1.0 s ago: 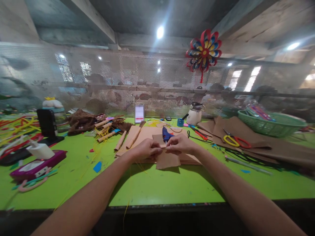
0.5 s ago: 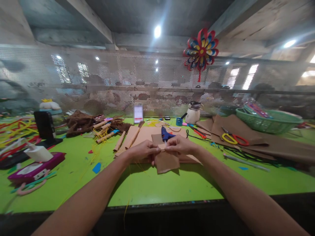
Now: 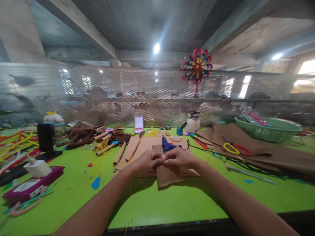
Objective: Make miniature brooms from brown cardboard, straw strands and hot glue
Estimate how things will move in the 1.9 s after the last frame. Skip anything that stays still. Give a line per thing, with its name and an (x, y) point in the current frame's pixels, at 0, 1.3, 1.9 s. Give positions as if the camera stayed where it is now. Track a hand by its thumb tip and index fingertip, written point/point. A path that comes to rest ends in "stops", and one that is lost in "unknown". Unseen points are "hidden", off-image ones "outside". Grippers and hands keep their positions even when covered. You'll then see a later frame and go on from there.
left hand: (164, 161)/(160, 167) (163, 157)/(156, 163) (162, 159)/(160, 161)
right hand: (165, 164)/(167, 166) (171, 155)/(175, 159) (171, 156)/(176, 160)

